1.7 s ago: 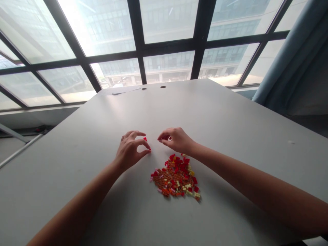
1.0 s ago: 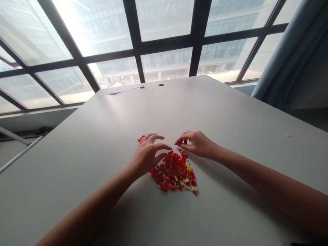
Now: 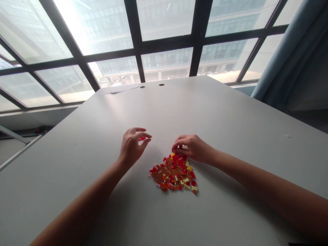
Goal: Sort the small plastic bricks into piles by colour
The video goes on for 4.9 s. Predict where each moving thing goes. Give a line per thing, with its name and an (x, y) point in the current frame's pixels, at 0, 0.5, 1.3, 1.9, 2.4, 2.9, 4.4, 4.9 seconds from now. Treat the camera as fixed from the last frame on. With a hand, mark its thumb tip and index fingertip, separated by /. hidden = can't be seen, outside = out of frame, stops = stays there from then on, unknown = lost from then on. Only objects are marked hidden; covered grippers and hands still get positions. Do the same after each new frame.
small red brick: (173, 151) (169, 149) (157, 144) hidden hidden hidden hidden hidden
small red brick: hidden hidden hidden (167, 160) (150, 144) hidden hidden hidden
small red brick: hidden hidden hidden hidden hidden (154, 170) (154, 173) (143, 142)
left hand: (149, 138)/(151, 138) (163, 151)/(163, 150) (154, 144)/(153, 144) (164, 159)/(166, 158) (150, 144)/(150, 144) (153, 167)/(154, 164) (155, 173)/(154, 175) (142, 141)/(142, 142)

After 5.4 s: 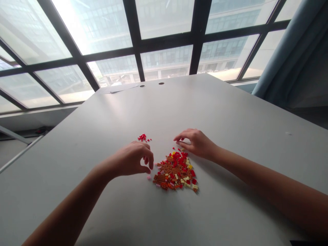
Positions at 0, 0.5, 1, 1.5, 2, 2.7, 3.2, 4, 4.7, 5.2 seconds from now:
small red brick: (148, 172) (148, 173) (146, 141) (141, 134) hidden hidden hidden hidden hidden hidden
small red brick: hidden hidden hidden hidden hidden hidden (163, 163) (147, 136) hidden hidden
left hand: (150, 170)/(152, 169) (146, 172)/(146, 172) (144, 142)/(144, 142) (140, 134)/(142, 134) (143, 137)/(146, 139) (161, 162)/(162, 161) (160, 163)/(162, 164) (145, 137)/(146, 137) (154, 152)/(153, 151) (157, 173)/(162, 173)
right hand: (178, 143)/(175, 143) (175, 149)/(173, 151) (177, 148)/(173, 150) (165, 140)/(164, 139) (175, 141)/(175, 140) (182, 148)/(180, 148) (182, 147)/(175, 149) (174, 143)/(171, 145) (167, 142)/(164, 143) (185, 145)/(182, 145)

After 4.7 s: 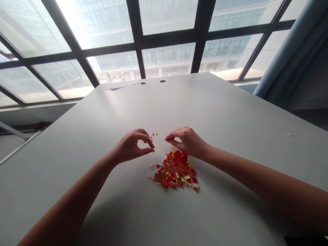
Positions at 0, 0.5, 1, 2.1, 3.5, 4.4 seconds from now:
left hand: (154, 150)/(154, 149) (157, 171)/(163, 172) (159, 165)/(161, 166) (163, 158)/(165, 159) (157, 144)/(158, 146) (155, 145)/(157, 145)
right hand: (168, 141)/(165, 142) (185, 144)/(183, 144) (185, 145)/(184, 145) (185, 144)/(184, 145) (182, 158)/(178, 158) (184, 153)/(180, 152)

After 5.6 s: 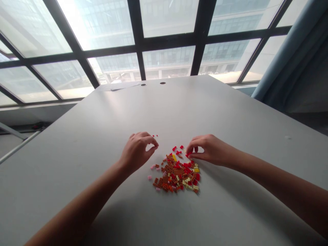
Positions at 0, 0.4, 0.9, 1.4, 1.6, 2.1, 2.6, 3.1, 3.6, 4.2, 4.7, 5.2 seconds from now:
red brick: (188, 156) (187, 155) (178, 152) (176, 150) (176, 150) (176, 150) (174, 148) (155, 141) hidden hidden hidden hidden
pale yellow brick: hidden hidden hidden (185, 150) (184, 150) (188, 159) (189, 160) (189, 160) (189, 160) hidden hidden hidden
red rectangular brick: hidden hidden hidden hidden hidden hidden hidden (139, 166) (139, 166) (142, 143) hidden hidden
small red brick: hidden hidden hidden hidden hidden hidden hidden (152, 152) (152, 152) (152, 152) (152, 142) hidden
left hand: (156, 146)/(157, 147) (156, 146)/(157, 147) (155, 146)/(157, 147) (154, 145)/(156, 146) (154, 145)/(156, 146) (154, 145)/(156, 146) (154, 145)/(156, 146) (146, 139)/(148, 140) (134, 173)/(137, 158) (149, 151)/(143, 147) (153, 150)/(145, 150) (147, 148)/(144, 147)
right hand: (190, 155)/(188, 157) (189, 157)/(187, 157) (182, 152)/(178, 153) (184, 147)/(180, 145) (189, 151)/(184, 154) (189, 153)/(186, 157) (175, 152)/(169, 147) (156, 144)/(151, 143) (166, 154)/(163, 152) (158, 138)/(153, 139) (155, 143)/(152, 145) (173, 151)/(170, 153)

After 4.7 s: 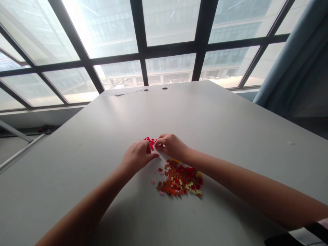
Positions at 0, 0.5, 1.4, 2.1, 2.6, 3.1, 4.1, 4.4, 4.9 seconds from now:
left hand: (156, 154)/(149, 155) (150, 152)/(148, 151) (155, 147)/(149, 135) (155, 147)/(153, 137) (152, 145)/(154, 139) (155, 148)/(157, 147) (156, 149)/(157, 148) (155, 148)/(157, 149) (153, 146)/(155, 147)
right hand: (158, 147)/(155, 149) (176, 155)/(173, 158) (169, 143)/(160, 139) (166, 147)/(160, 144) (168, 150)/(160, 149) (181, 171)/(178, 172) (183, 169)/(176, 165) (180, 167)/(177, 169) (184, 168)/(183, 172)

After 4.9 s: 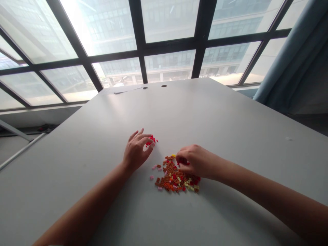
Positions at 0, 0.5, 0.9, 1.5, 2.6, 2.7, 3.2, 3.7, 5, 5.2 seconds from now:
red brick: (179, 163) (170, 146) (154, 137) hidden hidden hidden hidden hidden hidden hidden
small red brick: hidden hidden hidden hidden (169, 162) (169, 163) (165, 152) (161, 148) (148, 142) (149, 142)
left hand: (152, 143)/(153, 144) (147, 140)/(149, 141) (148, 141)/(149, 142) (148, 140)/(148, 141) (166, 162)/(167, 161) (166, 162)/(167, 162) (162, 153)/(165, 152) (160, 148)/(161, 148) (148, 141)/(149, 143) (148, 142)/(150, 143)
right hand: (182, 164)/(181, 168) (172, 148)/(169, 150) (154, 136)/(150, 136) (154, 139)/(155, 138) (176, 163)/(170, 164) (175, 163)/(171, 165) (176, 159)/(175, 159) (177, 159)/(174, 159) (176, 165)/(175, 167) (177, 167)/(177, 170)

